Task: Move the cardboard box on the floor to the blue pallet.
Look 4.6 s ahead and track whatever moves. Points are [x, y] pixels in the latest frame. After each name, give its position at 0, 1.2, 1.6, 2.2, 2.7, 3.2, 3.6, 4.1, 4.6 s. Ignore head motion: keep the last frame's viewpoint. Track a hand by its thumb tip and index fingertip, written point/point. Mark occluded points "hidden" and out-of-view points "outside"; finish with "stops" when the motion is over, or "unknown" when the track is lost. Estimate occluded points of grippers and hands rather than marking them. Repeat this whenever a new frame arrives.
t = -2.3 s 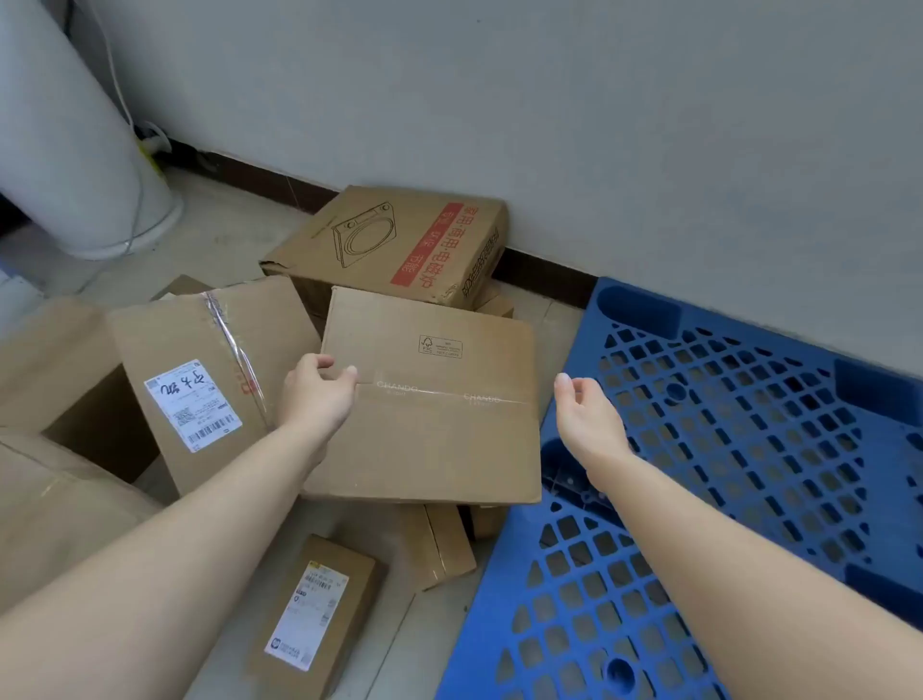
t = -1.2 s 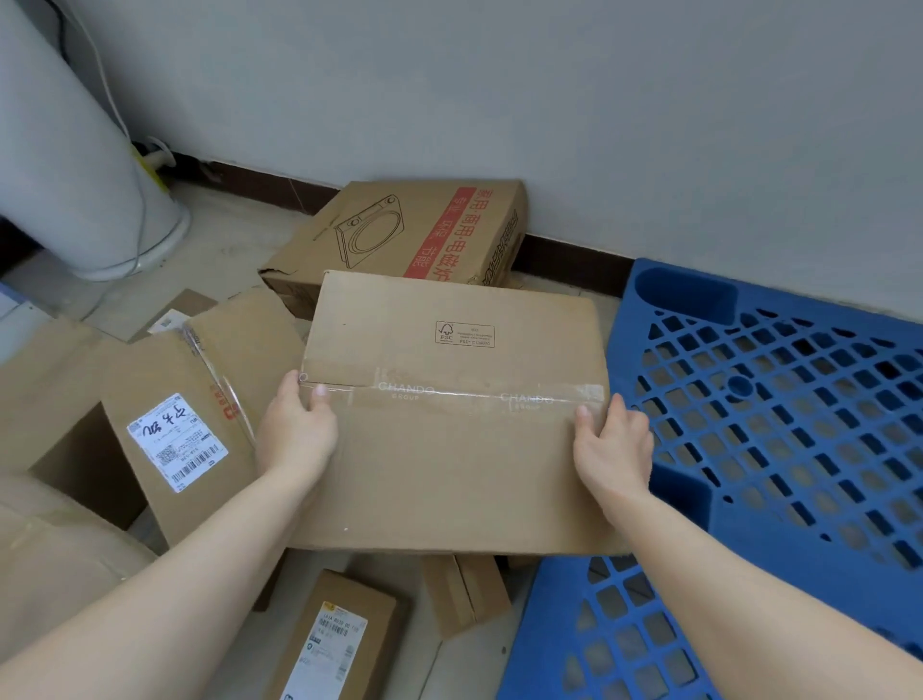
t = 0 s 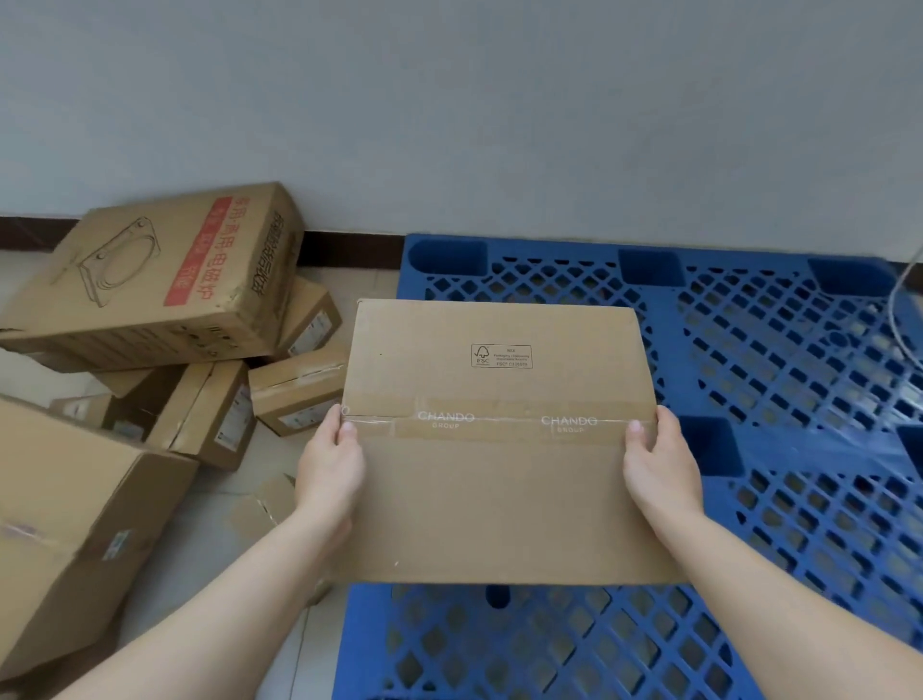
left hand: [339, 417]/[333, 398] [405, 413]/[380, 390] [407, 425]/[382, 396] [346, 371]/[307, 351] outside outside outside outside outside
right hand: [639, 418]/[658, 400] [607, 415]/[630, 404] [595, 422]/[622, 409] [520, 355]/[553, 333] [156, 258]/[229, 228] outside outside outside [34, 499]/[107, 486]

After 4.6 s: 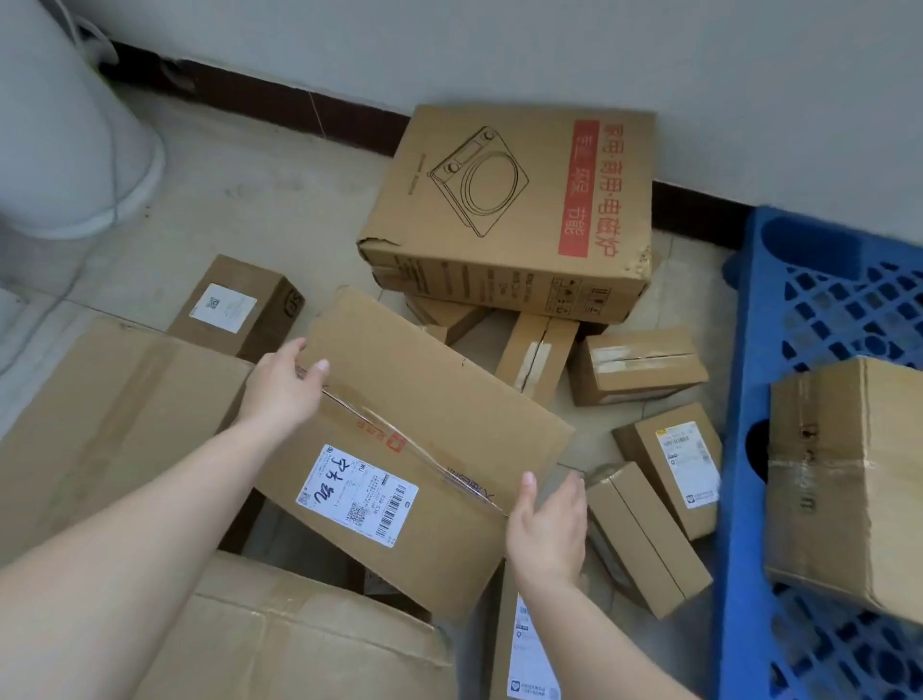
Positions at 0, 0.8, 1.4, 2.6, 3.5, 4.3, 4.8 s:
cardboard box with handwritten shipping label: [411, 447] [421, 423] [577, 392] outside outside outside outside
left hand: [321, 360]/[301, 338] [299, 355]/[276, 353] [413, 303]/[375, 272] outside outside outside outside
right hand: [531, 472]/[574, 468] [557, 449]/[592, 439] outside outside outside outside outside

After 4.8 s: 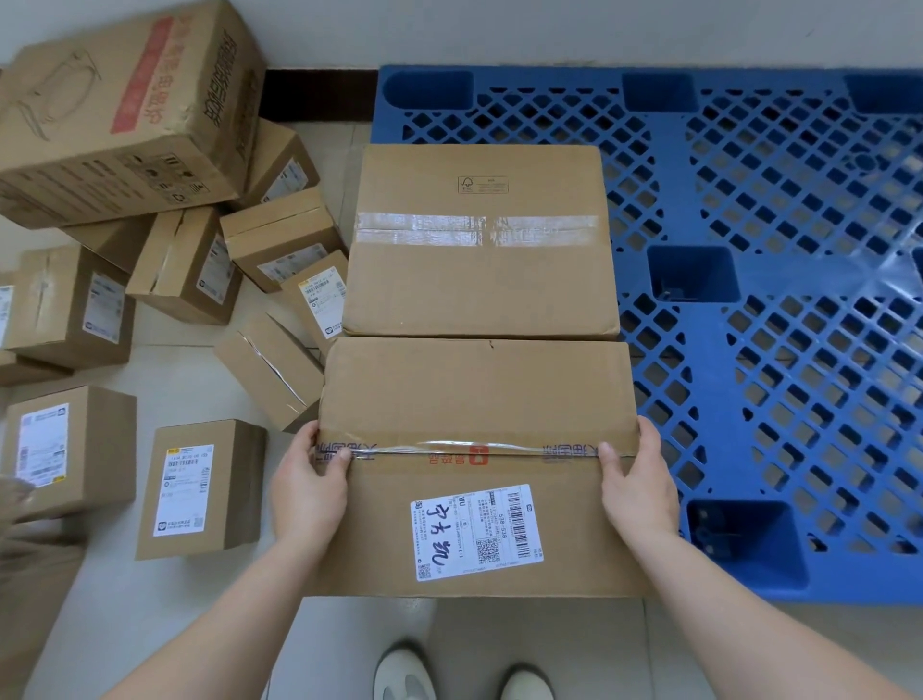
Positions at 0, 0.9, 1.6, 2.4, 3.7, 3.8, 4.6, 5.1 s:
crumpled cardboard box: [12, 505] [12, 505] [12, 505] [12, 505] outside outside [103, 359] [308, 272]
left hand: [342, 448]/[318, 420] [245, 395]/[224, 364] outside outside outside outside outside outside
right hand: [606, 440]/[643, 413] [570, 361]/[621, 329] outside outside outside outside outside/[73, 83] outside

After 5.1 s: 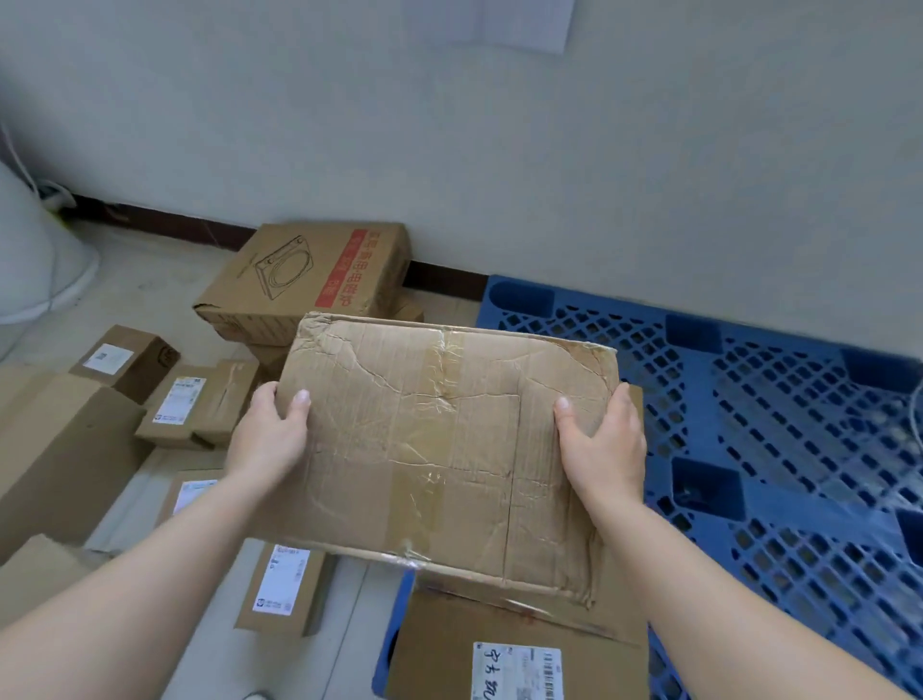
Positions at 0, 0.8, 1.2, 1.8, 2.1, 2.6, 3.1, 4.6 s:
crumpled cardboard box: [440, 450] [760, 471] [912, 483] outside outside outside [855, 527] outside
left hand: [301, 389]/[277, 381] [523, 381]/[483, 364] [607, 396]/[556, 378] [752, 443]/[695, 426] [754, 453]/[705, 435] [718, 465]/[684, 446] [677, 480]/[647, 464] [572, 476]/[527, 473]
right hand: [565, 393]/[628, 376] [824, 438]/[887, 434] [900, 439]/outside outside outside [900, 501]/[912, 493] [826, 495]/[844, 493] [751, 439]/[730, 427]

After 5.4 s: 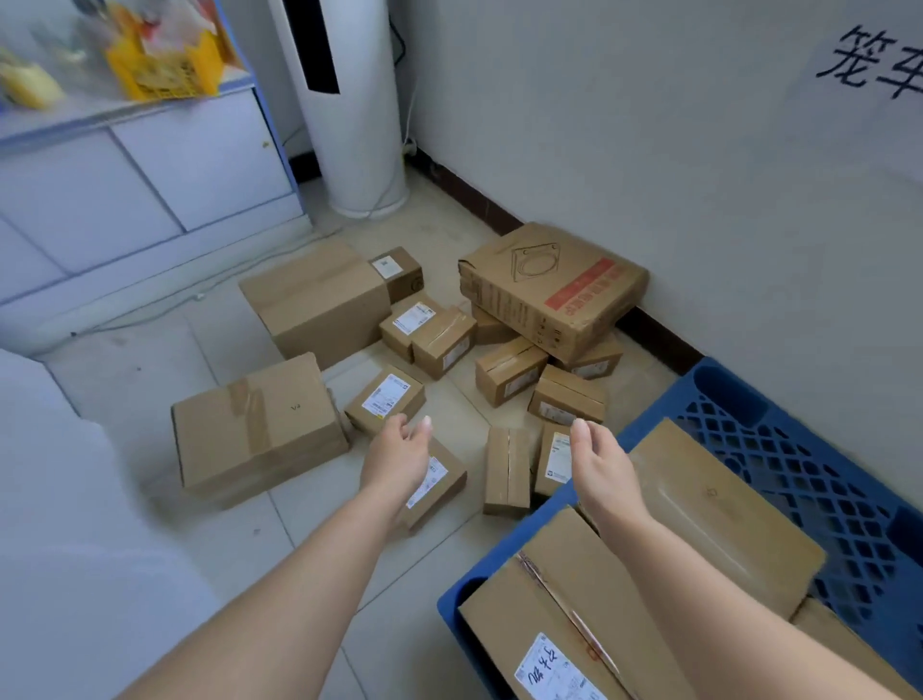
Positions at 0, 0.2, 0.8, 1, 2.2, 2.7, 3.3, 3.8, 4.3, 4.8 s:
cardboard box marked V4: [260, 426] [260, 426] [260, 426] [260, 426] [269, 425] [264, 424] [261, 353] [354, 318] [535, 356] [725, 440]
left hand: [422, 413]/[402, 409] [364, 403]/[360, 410] [199, 371]/[192, 384] [156, 369]/[156, 385] [183, 423]/[181, 432] [174, 428]/[175, 442] [139, 341]/[129, 343] [230, 284]/[223, 289] [413, 297]/[403, 288] [606, 340]/[585, 319]
right hand: [579, 417]/[579, 416] [507, 387]/[518, 386] [326, 344]/[340, 358] [278, 339]/[291, 353] [306, 378]/[323, 380] [309, 376]/[314, 384] [317, 293]/[339, 280] [435, 269]/[465, 259] [678, 336]/[712, 329] outside

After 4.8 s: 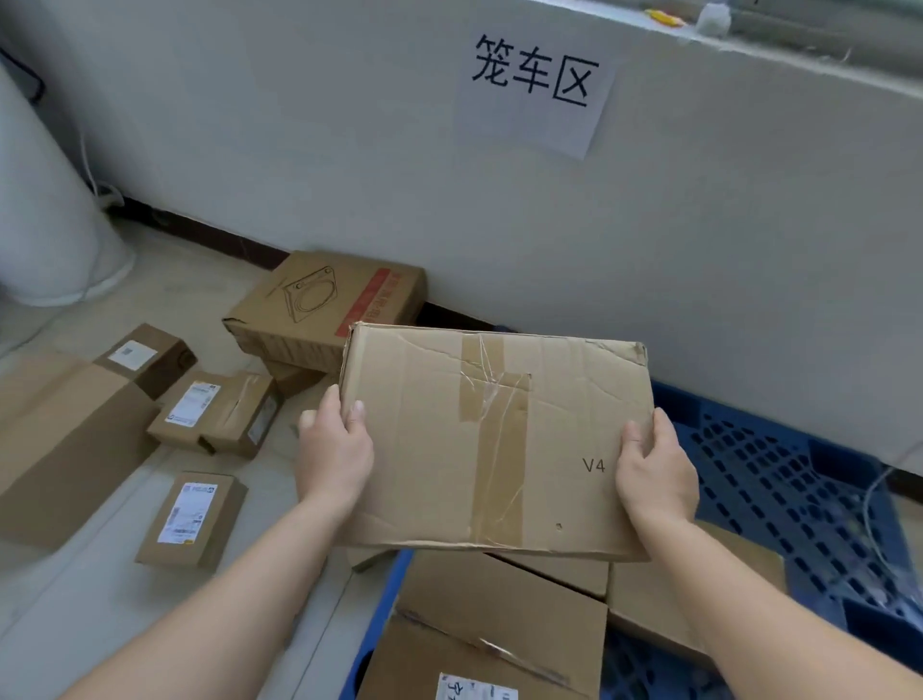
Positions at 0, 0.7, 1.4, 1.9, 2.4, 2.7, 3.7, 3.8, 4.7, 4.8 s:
cardboard box marked V4: [495, 439] [770, 535] [774, 564] [787, 576] [784, 577] [796, 578] [789, 568] [789, 568] hidden hidden
left hand: [353, 399]/[329, 379] [639, 474]/[609, 450] [670, 504]/[649, 480] [682, 515]/[662, 489] [679, 517]/[658, 491] [685, 510]/[662, 484] [545, 447]/[523, 427] [504, 447]/[485, 428] outside outside
right hand: [634, 420]/[660, 403] [896, 545]/[911, 534] [878, 588]/[890, 582] [888, 603]/[899, 596] [879, 601]/[899, 598] [878, 594]/[896, 588] [712, 461]/[716, 445] [673, 453]/[678, 437] [205, 398]/[248, 372] [160, 390]/[206, 364]

